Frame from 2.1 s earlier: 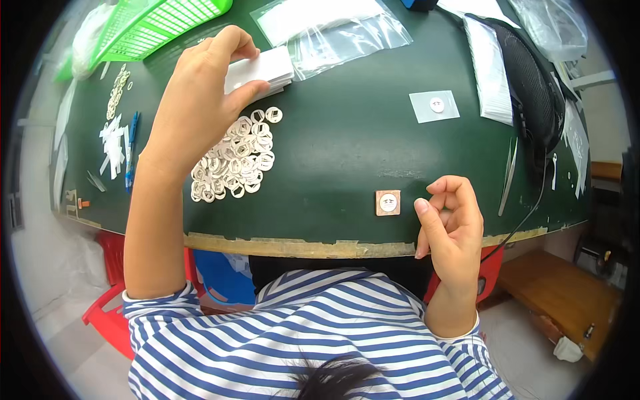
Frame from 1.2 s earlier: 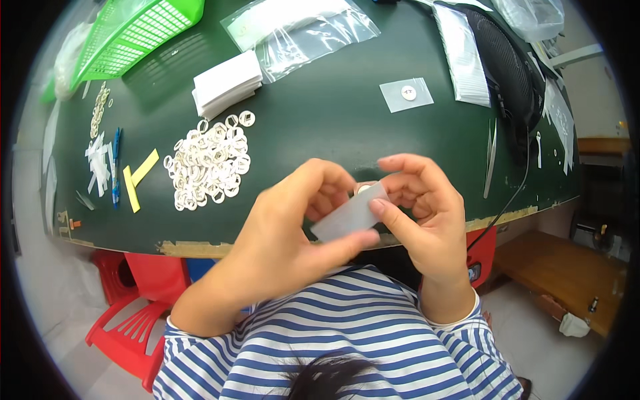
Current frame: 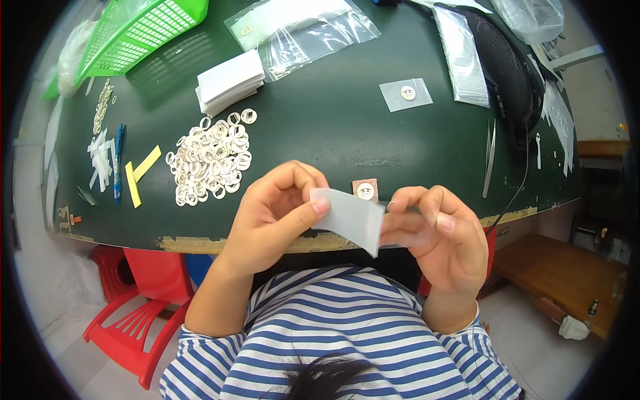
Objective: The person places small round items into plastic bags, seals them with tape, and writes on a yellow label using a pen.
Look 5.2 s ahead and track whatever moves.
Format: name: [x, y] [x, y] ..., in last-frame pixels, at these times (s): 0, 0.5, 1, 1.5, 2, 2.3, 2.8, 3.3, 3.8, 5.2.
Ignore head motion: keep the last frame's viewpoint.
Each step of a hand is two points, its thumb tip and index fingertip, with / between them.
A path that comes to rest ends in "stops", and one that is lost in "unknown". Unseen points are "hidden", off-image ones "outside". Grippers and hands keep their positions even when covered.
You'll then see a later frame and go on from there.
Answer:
translucent adhesive film sheet: [350, 218] [366, 229] [359, 196] [361, 196] [360, 193] [360, 191] [379, 222] [400, 124] [419, 129] [426, 160]
small round white disc: [365, 191] [365, 191] [365, 191] [365, 191] [365, 191] [365, 191] [387, 223] [401, 122] [420, 127] [428, 158]
left hand: [321, 208]/[314, 198] [361, 232]/[342, 232] [344, 195]/[326, 197] [345, 194]/[327, 196] [347, 192]/[329, 196] [353, 189]/[329, 194] [375, 228]/[360, 231] [388, 112]/[370, 115] [410, 114]/[401, 84] [385, 144]/[401, 106]
right hand: [444, 216]/[428, 225] [421, 223]/[418, 222] [383, 194]/[396, 197] [384, 192]/[396, 195] [370, 192]/[396, 192] [369, 190]/[394, 190] [401, 211]/[408, 186] [409, 124]/[413, 112] [427, 127]/[428, 114] [432, 173]/[440, 143]

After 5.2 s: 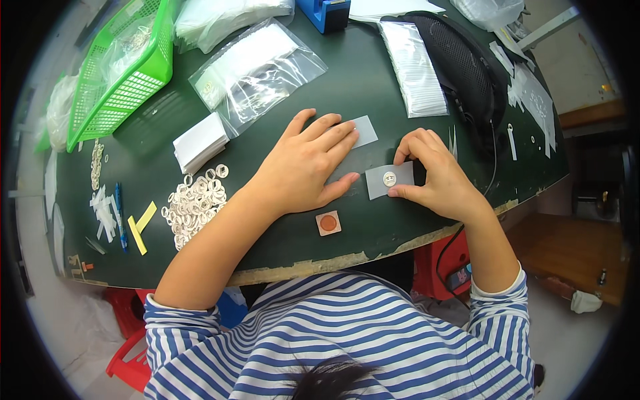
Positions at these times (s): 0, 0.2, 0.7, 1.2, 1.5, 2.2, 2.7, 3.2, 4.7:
translucent adhesive film sheet: [389, 180] [378, 171] [349, 140] [355, 149] [356, 156] [366, 135] [344, 139] [313, 98] hidden
small round white disc: [389, 179] [379, 172] [347, 143] [354, 141] [358, 139] [368, 136] [345, 140] hidden hidden
small film packet with round disc: [360, 132] [350, 134] [349, 131] [355, 147] [356, 153] [366, 135] [344, 139] [314, 97] hidden
large clear plastic bag of white packets: [258, 74] [258, 74] [258, 74] [258, 74] [258, 74] [255, 65] [279, 88] stops
left hand: [346, 173]/[356, 135] [339, 156]/[346, 119] [326, 171]/[341, 150] [337, 157]/[338, 143] [343, 163]/[343, 151] [250, 114]/[251, 105] [306, 145]/[306, 134] [310, 146]/[307, 115] [301, 161]/[297, 120]
right hand: [396, 191]/[401, 161] [386, 180]/[388, 153] [359, 146]/[358, 113] [365, 160]/[368, 143] [371, 166]/[375, 151] [376, 142]/[379, 141] [354, 143]/[355, 145] [299, 111]/[299, 115] [268, 122]/[292, 118]

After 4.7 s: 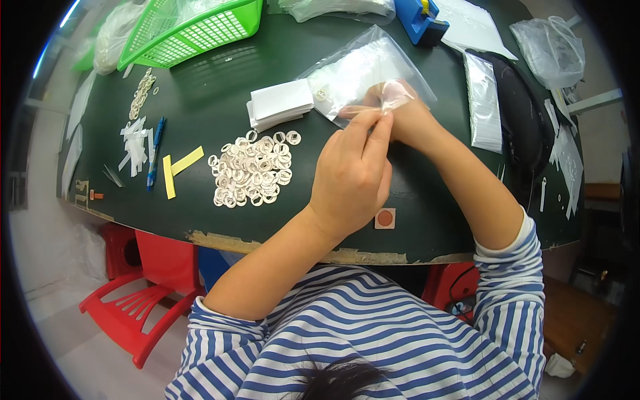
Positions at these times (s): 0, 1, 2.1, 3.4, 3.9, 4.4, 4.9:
large clear plastic bag of white packets: [364, 80] [374, 91] [373, 80] [378, 92] [369, 96] [380, 88] [436, 102]
left hand: [375, 153]/[388, 114] [370, 158]/[376, 122] [386, 132]/[391, 120] [393, 98]/[398, 57] [417, 84]/[416, 79] [424, 64]/[420, 60] [376, 60]/[369, 62]
right hand: [347, 108]/[366, 111] [426, 136]/[415, 136] [388, 124]/[386, 114] [399, 135]/[408, 119] [399, 163]/[391, 180] [402, 140]/[398, 150] [524, 116]/[516, 113]

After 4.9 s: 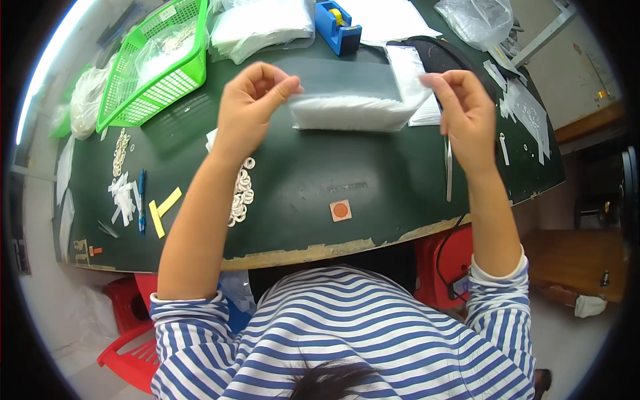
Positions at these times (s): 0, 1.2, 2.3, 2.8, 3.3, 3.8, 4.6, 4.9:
large clear plastic bag of white packets: [352, 98] [350, 101] [338, 166] [335, 171] [335, 168] [334, 164] stops
left hand: [294, 81]/[290, 85] [300, 72]/[297, 79] [287, 210]/[292, 202] [349, 200]/[361, 140] [343, 187]/[346, 130] [353, 185]/[361, 129] [264, 197]/[293, 180] [279, 213]/[291, 200]
right hand: [438, 80]/[433, 81] [409, 88]/[403, 86] [400, 187]/[394, 180] [389, 212]/[387, 192] [379, 206]/[381, 187] [379, 205]/[380, 188] [408, 171]/[393, 156] [401, 172]/[388, 160]

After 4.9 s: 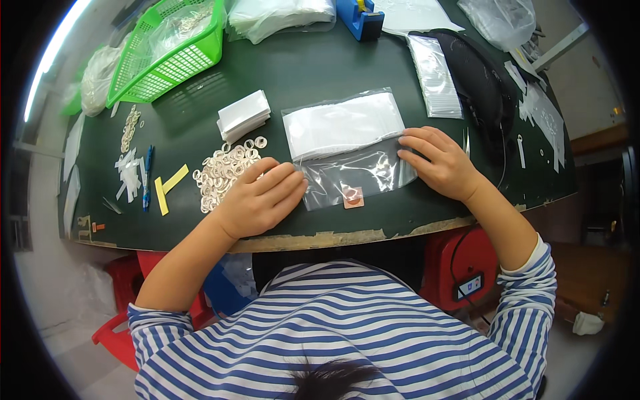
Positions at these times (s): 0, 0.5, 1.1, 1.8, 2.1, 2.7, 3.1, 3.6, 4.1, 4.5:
left hand: [288, 195]/[302, 183] [332, 204]/[338, 184] [341, 200]/[348, 187] [352, 182]/[352, 173] [345, 194]/[350, 182] [355, 196]/[363, 162] [360, 184]/[362, 163] [357, 177]/[359, 165] [286, 210]/[299, 189] [297, 193]/[308, 179]
right hand: [418, 164]/[405, 150] [411, 217]/[405, 207] [385, 234]/[377, 224] [339, 180]/[337, 163] [359, 202]/[356, 191] [388, 228]/[380, 206] [372, 200]/[366, 159] [345, 155]/[342, 115] [445, 194]/[438, 175] [419, 154]/[412, 145]

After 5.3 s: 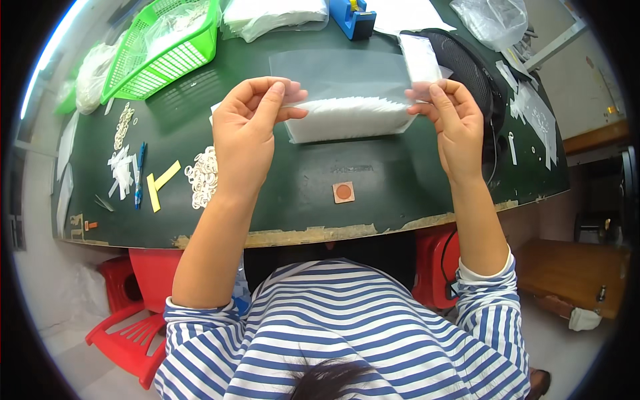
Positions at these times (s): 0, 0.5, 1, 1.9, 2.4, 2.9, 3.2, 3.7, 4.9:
large clear plastic bag of white packets: [350, 102] [352, 96] [347, 146] [344, 154] stops
left hand: [280, 81]/[291, 83] [281, 98]/[288, 103] [293, 146]/[292, 155] [287, 144]/[281, 156] [291, 144]/[281, 152] [310, 154]/[319, 134] [331, 184]/[349, 147] [395, 200]/[372, 141] [396, 198]/[376, 143]
right hand: [437, 87]/[427, 85] [433, 102]/[422, 102] [406, 141]/[404, 146] [404, 144]/[407, 152] [400, 147]/[407, 153] [397, 145]/[404, 150] [398, 145]/[405, 152] [401, 121]/[412, 125] [370, 18]/[368, 23]

